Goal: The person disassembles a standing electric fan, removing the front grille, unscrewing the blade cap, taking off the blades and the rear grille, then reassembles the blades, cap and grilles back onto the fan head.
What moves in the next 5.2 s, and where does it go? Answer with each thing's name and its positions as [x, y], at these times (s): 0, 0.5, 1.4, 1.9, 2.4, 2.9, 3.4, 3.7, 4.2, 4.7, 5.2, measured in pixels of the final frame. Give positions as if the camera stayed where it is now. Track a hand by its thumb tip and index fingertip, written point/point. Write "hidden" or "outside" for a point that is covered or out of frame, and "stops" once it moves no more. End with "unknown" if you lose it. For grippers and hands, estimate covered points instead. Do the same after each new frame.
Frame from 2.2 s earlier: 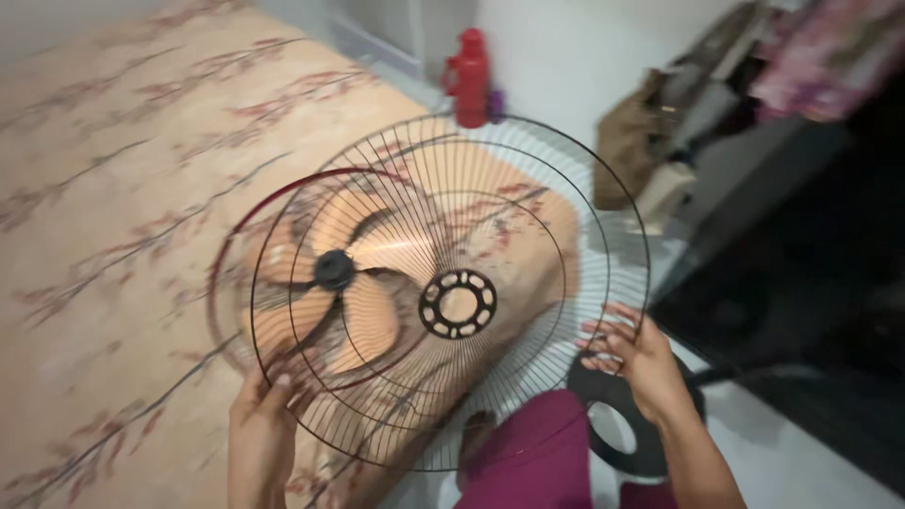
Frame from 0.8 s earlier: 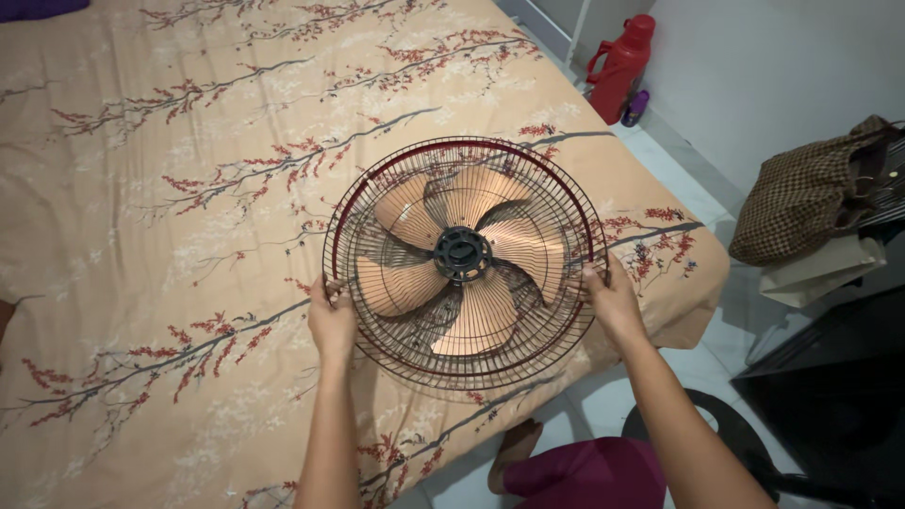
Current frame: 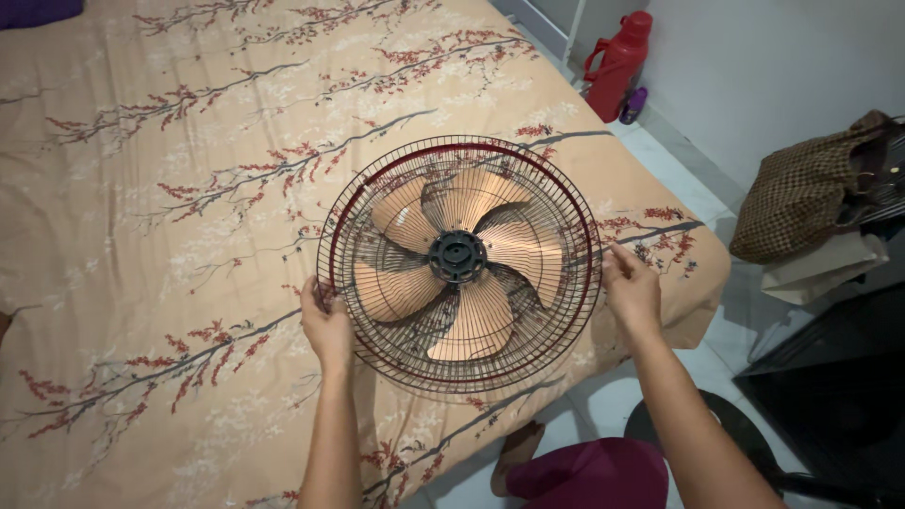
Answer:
black wire rear fan grille: [457, 257] [455, 258] [455, 254] [479, 249] [618, 321] [791, 456] outside outside outside outside outside
left hand: [337, 298]/[314, 276] [320, 273]/[308, 265] [322, 277]/[320, 260] [322, 272]/[314, 248] [426, 286]/[426, 265] [570, 321]/[583, 300] [700, 367]/[709, 343] [735, 345]/[747, 333] [743, 326]/[756, 315] [747, 320]/[758, 310] [751, 316]/[762, 307]
right hand: [606, 260]/[611, 247] [602, 256]/[603, 248] [592, 254]/[588, 248] [639, 285]/[633, 272] [813, 449]/[813, 430] outside outside outside outside outside outside

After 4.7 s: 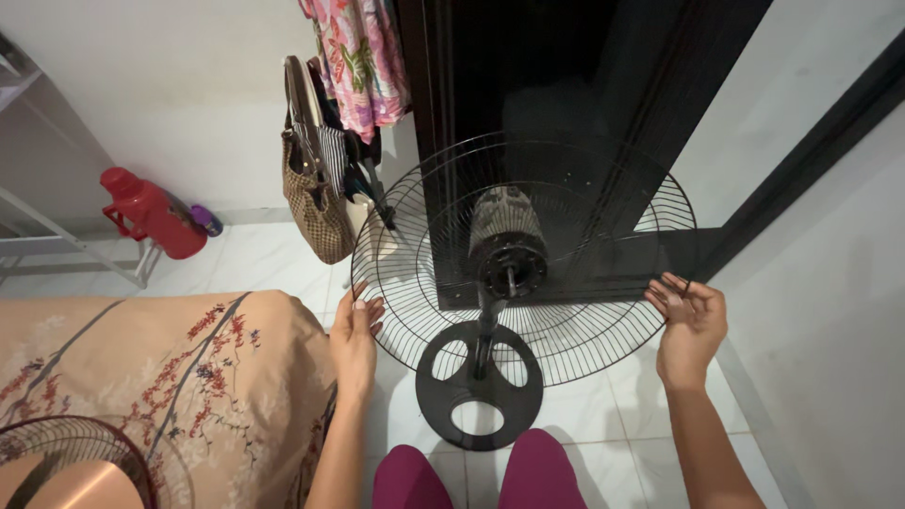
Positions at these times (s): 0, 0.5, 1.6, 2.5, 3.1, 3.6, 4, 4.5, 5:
left hand: [359, 302]/[364, 286] [362, 296]/[366, 281] [358, 314]/[363, 298] [363, 303]/[368, 287] [360, 270]/[362, 254] [362, 247]/[363, 229] [360, 253]/[360, 236] [362, 262]/[362, 243] [376, 290]/[361, 266]
right hand: [672, 296]/[685, 284] [664, 292]/[676, 283] [663, 283]/[671, 273] [669, 290]/[682, 279] [646, 320]/[662, 311] [623, 326]/[636, 323] [629, 318]/[643, 313] [622, 314]/[632, 303] [622, 328]/[631, 313]

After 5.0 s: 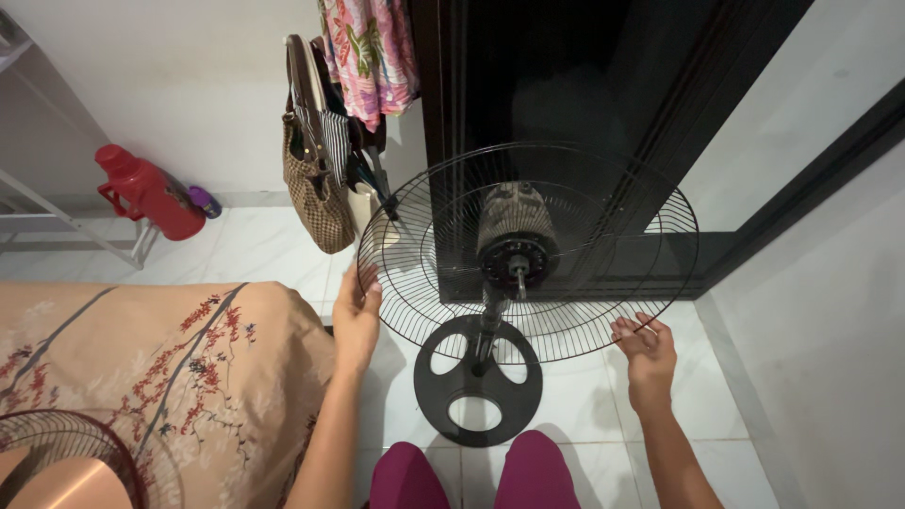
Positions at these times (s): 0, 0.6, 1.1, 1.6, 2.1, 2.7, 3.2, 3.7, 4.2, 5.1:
black plastic locking ring nut: hidden hidden outside outside outside outside [127, 420] [461, 306] [503, 280] [512, 268]
left hand: [376, 284]/[362, 258] [375, 339]/[355, 312] outside/[265, 497] outside [152, 491]/[91, 492] [127, 488]/[58, 482] [261, 389]/[198, 358] [503, 326]/[485, 285] [533, 297]/[506, 262] [527, 282]/[502, 252]
right hand: [627, 332]/[637, 317] [635, 351]/[646, 332] [489, 383]/[486, 371] [267, 436]/[261, 428] [225, 485]/[215, 467] [234, 477]/[220, 463] [378, 383]/[368, 368] [595, 315]/[592, 297] [567, 321]/[562, 307] [531, 287]/[531, 274]

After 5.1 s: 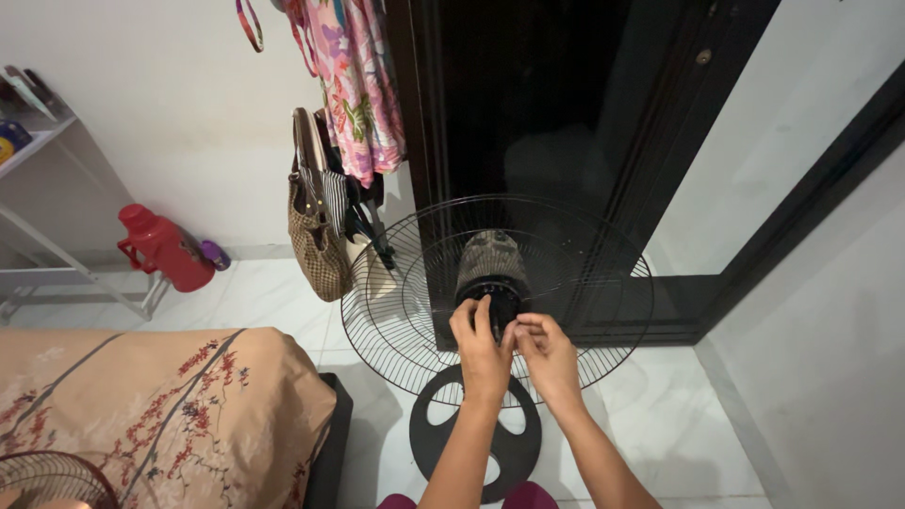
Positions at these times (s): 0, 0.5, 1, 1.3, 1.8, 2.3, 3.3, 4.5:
left hand: [513, 325]/[488, 297] [503, 336]/[488, 299] [487, 346]/[477, 325] [503, 336]/[495, 343] [506, 341]/[500, 345] [511, 340]/[503, 344] [510, 337]/[502, 343] [479, 338]/[483, 318]
right hand: [520, 331]/[520, 318] [510, 341]/[512, 329] [507, 341]/[522, 312] [498, 340]/[510, 303] [505, 339]/[497, 304] [507, 340]/[509, 300] [508, 339]/[510, 304] [492, 336]/[508, 303]

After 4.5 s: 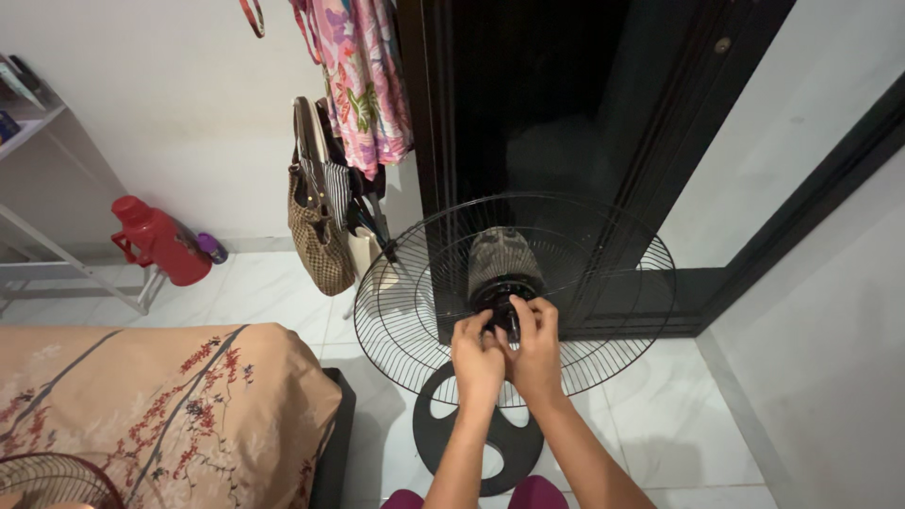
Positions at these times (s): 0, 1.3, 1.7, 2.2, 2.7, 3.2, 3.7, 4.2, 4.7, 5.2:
left hand: [486, 332]/[489, 312] [515, 354]/[521, 328] [515, 360]/[523, 331] [511, 364]/[522, 329] [517, 367]/[526, 330] [520, 369]/[524, 336] [521, 368]/[524, 336] [413, 322]/[360, 289] [373, 311]/[378, 274] [371, 313]/[377, 274]
right hand: [499, 330]/[515, 297] [510, 335]/[517, 300] [497, 326]/[528, 297] [510, 330]/[523, 292] [515, 328]/[519, 299] [501, 323]/[537, 299] [503, 323]/[527, 296] [511, 332]/[513, 300] [497, 325]/[526, 298] [493, 322]/[533, 300]

